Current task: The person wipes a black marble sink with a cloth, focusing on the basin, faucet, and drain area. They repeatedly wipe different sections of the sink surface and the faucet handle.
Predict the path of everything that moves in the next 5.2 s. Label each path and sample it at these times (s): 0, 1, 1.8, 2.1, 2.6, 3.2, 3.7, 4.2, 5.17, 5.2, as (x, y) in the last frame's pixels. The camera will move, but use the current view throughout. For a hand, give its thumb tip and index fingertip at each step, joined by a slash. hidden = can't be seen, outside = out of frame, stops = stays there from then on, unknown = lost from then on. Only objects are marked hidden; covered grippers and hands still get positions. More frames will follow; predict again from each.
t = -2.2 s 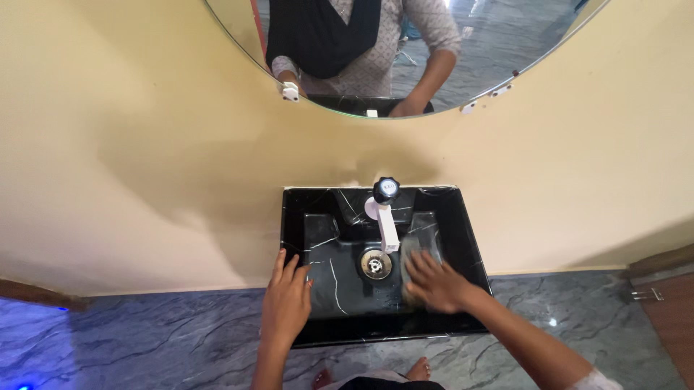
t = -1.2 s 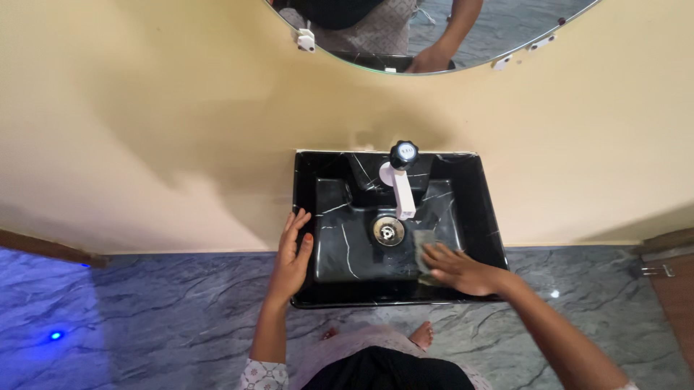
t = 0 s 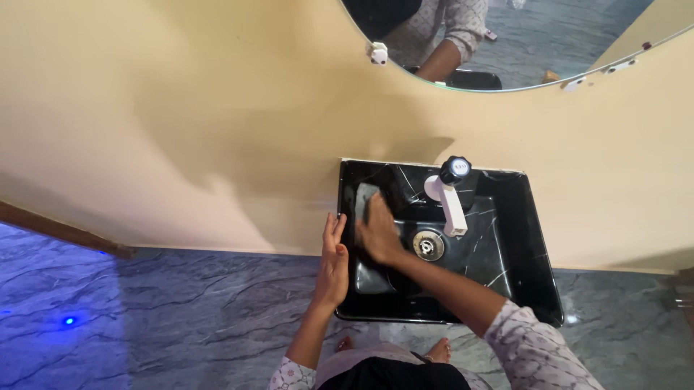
grey cleaning cloth: (368, 206) (360, 207) (367, 218) (363, 238) (336, 202) (335, 242) (351, 196) (359, 294) (384, 304) (383, 304)
left hand: (339, 247)/(327, 213) (342, 272)/(329, 241) (335, 279)/(328, 242) (333, 279)/(313, 245) (336, 282)/(306, 247) (334, 287)/(311, 247) (329, 280)/(318, 242) (331, 282)/(333, 244) (340, 271)/(350, 262) (340, 270)/(350, 261)
right hand: (356, 216)/(375, 192) (350, 218)/(363, 196) (359, 238)/(362, 210) (368, 246)/(359, 229) (329, 212)/(330, 198) (333, 284)/(321, 260) (340, 212)/(354, 190) (349, 312)/(356, 284) (340, 338)/(362, 305) (332, 340)/(354, 306)

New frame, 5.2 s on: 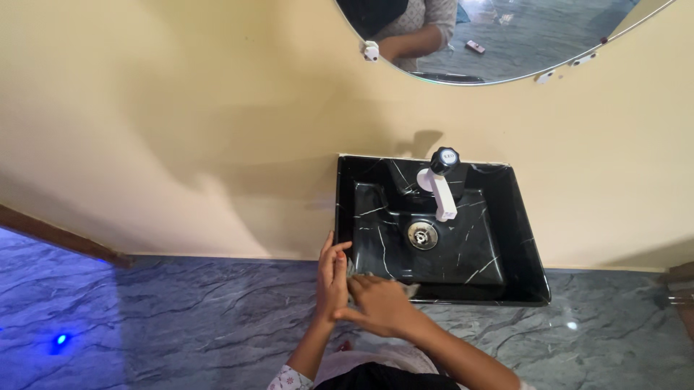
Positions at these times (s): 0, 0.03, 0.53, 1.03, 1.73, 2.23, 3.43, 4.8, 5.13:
grey cleaning cloth: (382, 285) (381, 284) (487, 278) (473, 229) (469, 244) (490, 234) (455, 258) (378, 207) (392, 253)
left hand: (340, 254)/(349, 246) (339, 253)/(348, 246) (365, 255)/(355, 259) (379, 252)/(356, 246) (378, 250)/(354, 246) (380, 254)/(357, 247) stops
right hand: (340, 316)/(361, 288) (333, 318)/(353, 289) (473, 287)/(480, 275) (448, 243)/(458, 213) (466, 261)/(466, 233) (488, 256)/(496, 224) (466, 277)/(447, 253) (357, 241)/(373, 207) (402, 278)/(389, 255)

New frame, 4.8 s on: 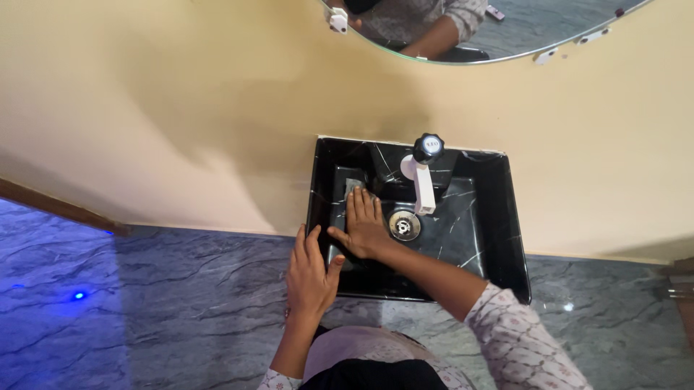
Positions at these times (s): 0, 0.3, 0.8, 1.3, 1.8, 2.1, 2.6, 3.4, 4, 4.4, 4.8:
grey cleaning cloth: (356, 197) (365, 248) (423, 266) (347, 185) (361, 205) (365, 233) (353, 189) (356, 215) (347, 226) (350, 246) (331, 166)
left hand: (344, 254)/(316, 226) (342, 255)/(316, 228) (346, 255)/(318, 232) (347, 256)/(320, 231) (344, 255)/(320, 231) (345, 255)/(319, 233) (347, 255)/(322, 232) (347, 257)/(322, 233) (348, 257)/(324, 232) (332, 263)/(302, 222) (327, 268)/(299, 223)
right hand: (331, 232)/(352, 196) (371, 275)/(363, 248) (431, 295)/(419, 274) (327, 206)/(337, 181) (334, 220)/(358, 199) (344, 254)/(362, 232) (322, 202)/(349, 184) (335, 229)/(354, 206) (339, 247)/(335, 221) (347, 269)/(335, 237) (319, 179)/(335, 154)

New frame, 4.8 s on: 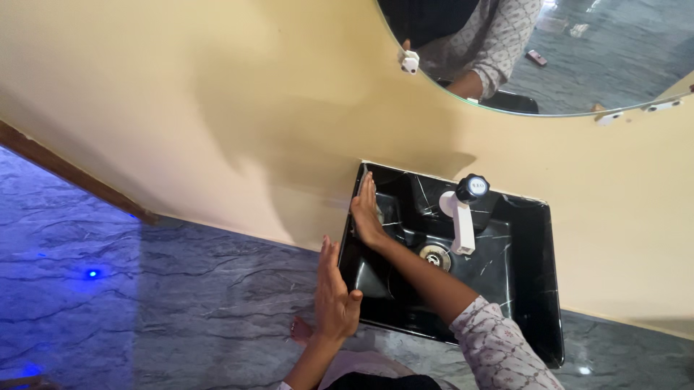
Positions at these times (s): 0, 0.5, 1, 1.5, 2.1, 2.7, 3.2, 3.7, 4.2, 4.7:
grey cleaning cloth: (365, 190) (367, 279) (476, 322) (393, 307) (505, 333) (374, 303) (484, 308) (409, 300) (485, 269) (491, 246)
left hand: (358, 292)/(332, 242) (347, 293)/(334, 243) (351, 292)/(344, 248) (359, 288)/(362, 264) (359, 289)/(361, 268) (351, 289)/(358, 269) (374, 303)/(368, 278) (370, 291)/(368, 266) (453, 192)/(446, 175) (453, 196)/(453, 183)
right hand: (352, 200)/(370, 178) (351, 304)/(357, 262) (487, 345)/(478, 315) (346, 353)/(350, 296) (492, 363)/(498, 329) (354, 345)/(356, 298) (457, 305)/(469, 293) (400, 316)/(393, 298) (470, 276)/(474, 249) (466, 269)/(490, 238)

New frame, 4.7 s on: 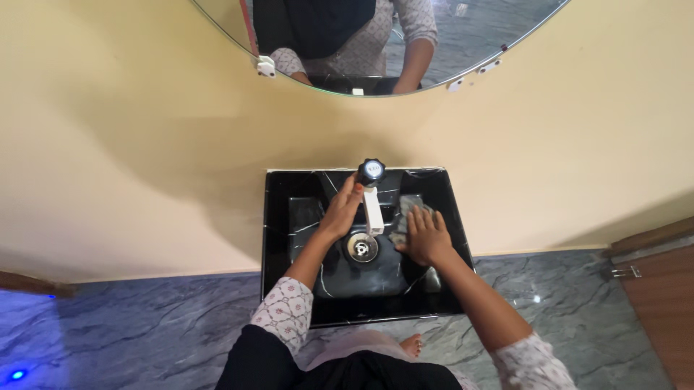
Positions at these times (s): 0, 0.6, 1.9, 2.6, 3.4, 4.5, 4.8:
grey cleaning cloth: (412, 218) (439, 192) (389, 193) (406, 218) (405, 253) (415, 218) (428, 275)
right hand: (397, 245)/(410, 211) (424, 205)/(440, 179) (390, 201)/(380, 188) (405, 239)/(403, 234) (393, 271)/(408, 234) (414, 226)/(420, 201) (436, 281)/(432, 259)

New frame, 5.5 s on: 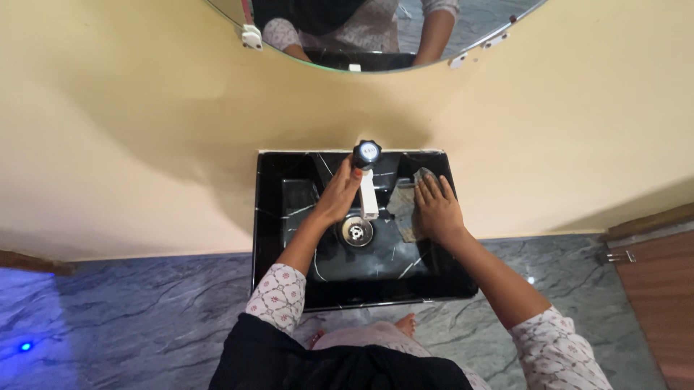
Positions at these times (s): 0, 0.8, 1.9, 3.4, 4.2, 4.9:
grey cleaning cloth: (413, 206) (349, 284) (397, 243) (416, 262) (322, 295) (309, 257)
left hand: (358, 170)/(355, 153) (351, 168)/(350, 149) (358, 166)/(356, 147) (288, 264)/(266, 240) (258, 252)/(266, 231) (264, 256)/(267, 234)
right hand: (422, 209)/(418, 184) (348, 295)/(359, 285) (396, 262)/(392, 231) (426, 284)/(410, 254) (316, 320)/(328, 286) (299, 285)/(303, 252)

